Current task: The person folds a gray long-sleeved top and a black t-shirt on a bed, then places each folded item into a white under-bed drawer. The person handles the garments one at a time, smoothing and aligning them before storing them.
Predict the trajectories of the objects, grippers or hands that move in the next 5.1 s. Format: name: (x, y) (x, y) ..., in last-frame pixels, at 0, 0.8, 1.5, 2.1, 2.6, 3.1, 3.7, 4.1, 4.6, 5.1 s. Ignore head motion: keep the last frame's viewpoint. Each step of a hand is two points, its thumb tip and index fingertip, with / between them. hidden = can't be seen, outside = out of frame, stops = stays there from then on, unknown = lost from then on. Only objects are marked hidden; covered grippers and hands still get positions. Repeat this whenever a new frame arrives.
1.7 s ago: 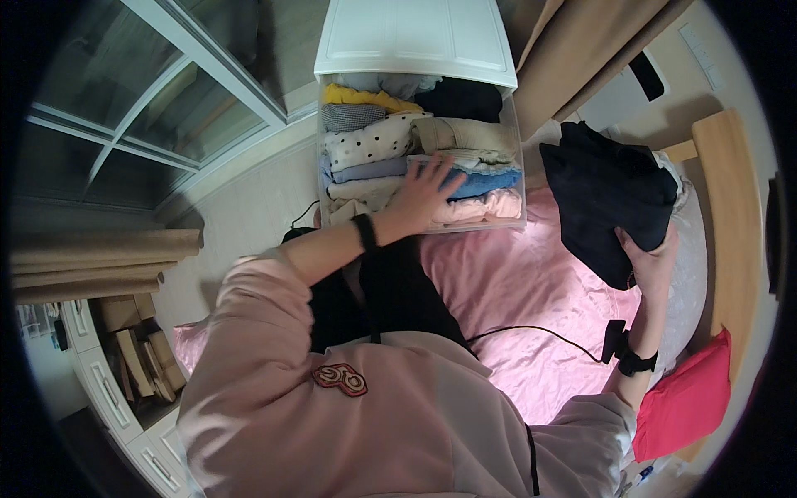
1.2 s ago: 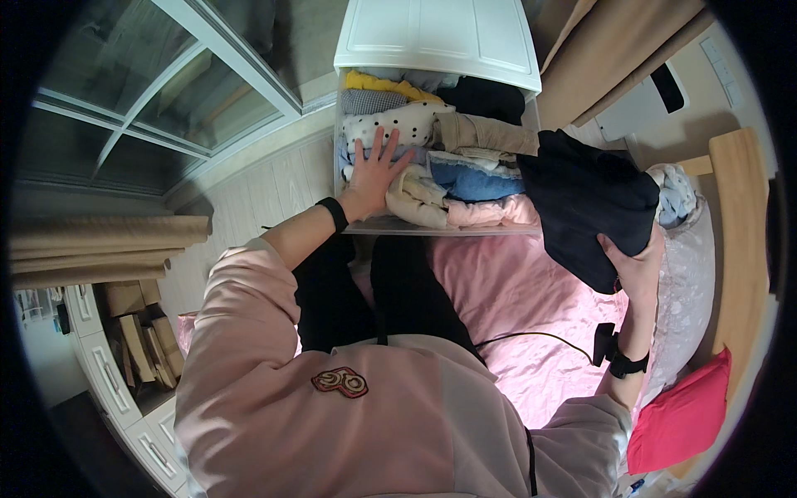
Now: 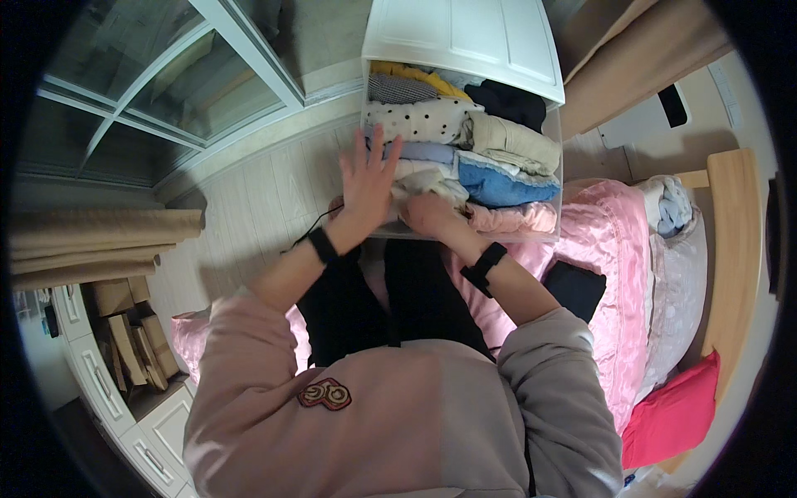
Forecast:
folded black t-shirt: (575, 289) (575, 289) (575, 289) (575, 289) (557, 311) (486, 188) (449, 184) (425, 170) (423, 168) (437, 173)
folded cream garment: (426, 186) (411, 145) (422, 142) (420, 141) (424, 142) (402, 125) (424, 131) stops
left hand: (385, 191)/(392, 143) (371, 233)/(367, 204) (405, 172)/(413, 161) (395, 171)/(396, 158) (438, 152)/(406, 158) (438, 140)/(422, 145) (439, 170)/(423, 159) (398, 202)/(405, 187) (375, 220)/(380, 190) (429, 209)/(430, 184)
right hand: (403, 216)/(410, 219) (426, 150)/(424, 147) (427, 185)/(429, 183) (452, 193)/(446, 181) (563, 323)/(565, 316) (533, 227)/(533, 187) (439, 161)/(437, 144) (439, 217)/(439, 207) (443, 192)/(437, 185) (484, 221)/(479, 205)

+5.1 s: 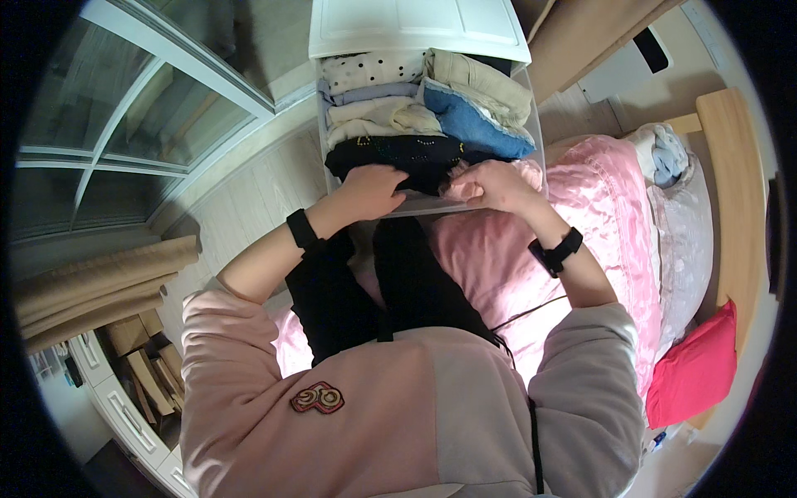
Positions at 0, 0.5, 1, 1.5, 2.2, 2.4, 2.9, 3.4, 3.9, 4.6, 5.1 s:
folded pink garment: (494, 179) (497, 164) (494, 130) (494, 122) (492, 123) (491, 115) (499, 122) (496, 115) (497, 122) (483, 118) (494, 109)
folded blue garment: (477, 124) (477, 124) (477, 124) (477, 124) (477, 124) (477, 124) (477, 124) (477, 124) (462, 81) (457, 82) (468, 78)
left hand: (404, 196)/(402, 171) (382, 158)/(399, 131) (429, 176)/(448, 148) (412, 221)/(428, 213) (403, 218)/(434, 207) (402, 220)/(436, 209) (397, 220)/(436, 205) (400, 220)/(438, 206) (433, 220)/(423, 182) (424, 206)/(404, 180) (398, 211)/(393, 169)
right hand: (463, 199)/(456, 184) (484, 157)/(483, 145) (484, 131)/(484, 132) (471, 131)/(472, 131) (494, 141)/(491, 136) (494, 124)/(493, 121) (505, 173)/(504, 169) (461, 142)/(462, 138) (449, 93)/(444, 54) (478, 117)/(484, 92) (487, 132)/(477, 125)

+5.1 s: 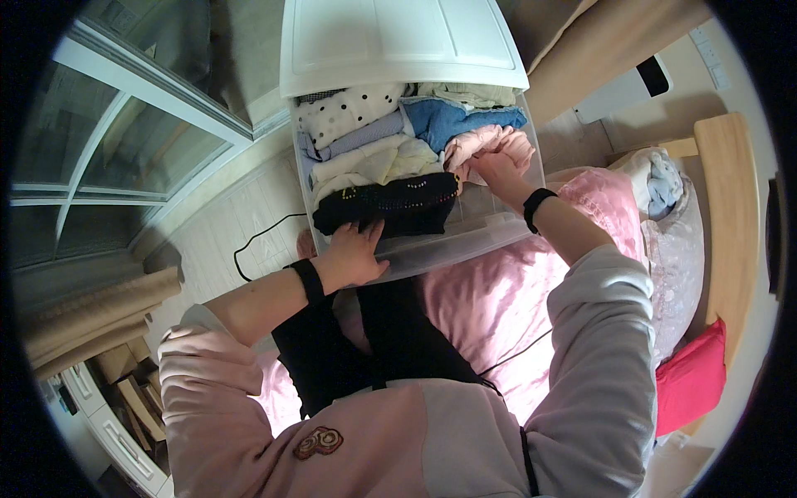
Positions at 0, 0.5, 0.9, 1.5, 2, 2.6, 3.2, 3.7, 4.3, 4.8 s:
folded pink garment: (489, 149) (487, 149) (496, 167) stops
left hand: (384, 265)/(379, 218) (382, 265)/(391, 210) (384, 262)/(391, 212) (244, 323)/(235, 302) (218, 258)/(216, 239) (93, 194)/(104, 169) (52, 152)/(73, 130) (107, 448)/(126, 453) (126, 487)/(142, 490) outside
right hand: (480, 170)/(469, 163) (453, 184)/(451, 176) (475, 199)/(474, 184) (541, 270)/(546, 247) (509, 261)/(512, 251) (530, 352)/(533, 342) (260, 485)/(271, 483) (136, 450)/(143, 451) (117, 442)/(123, 445) (139, 467)/(144, 470)

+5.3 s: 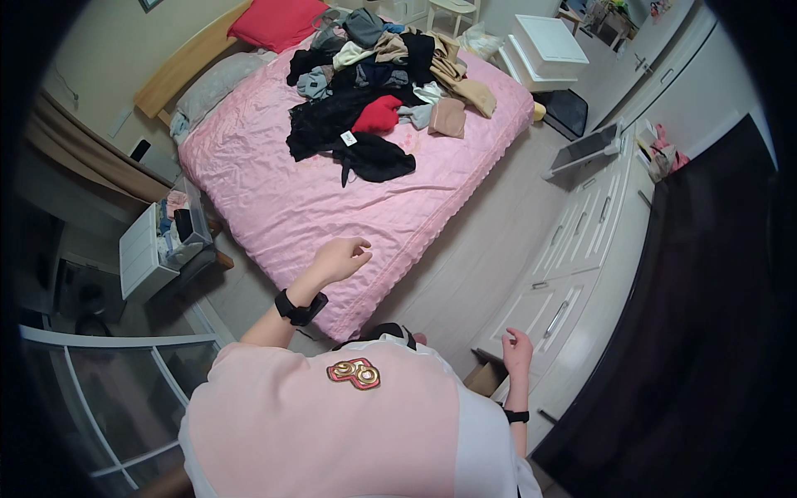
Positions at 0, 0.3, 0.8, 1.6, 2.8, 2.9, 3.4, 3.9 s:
black long-sleeved top: (417, 57) (417, 57) (417, 57) (417, 57) (407, 51) (410, 47) (422, 46) (398, 72)
left hand: (368, 256)/(367, 246) (416, 193)/(411, 186) (445, 107)/(437, 109) (449, 127)/(437, 133) (415, 53)/(410, 55) (412, 50)/(409, 51) (395, 25)/(393, 29) (394, 39)/(385, 51)
right hand: (503, 338)/(508, 330) (529, 296)/(532, 289) (561, 213)/(563, 209) (563, 105)/(561, 104) (549, 73)/(547, 72) (543, 70)/(541, 69) (509, 49)/(505, 48) (436, 46)/(430, 41)

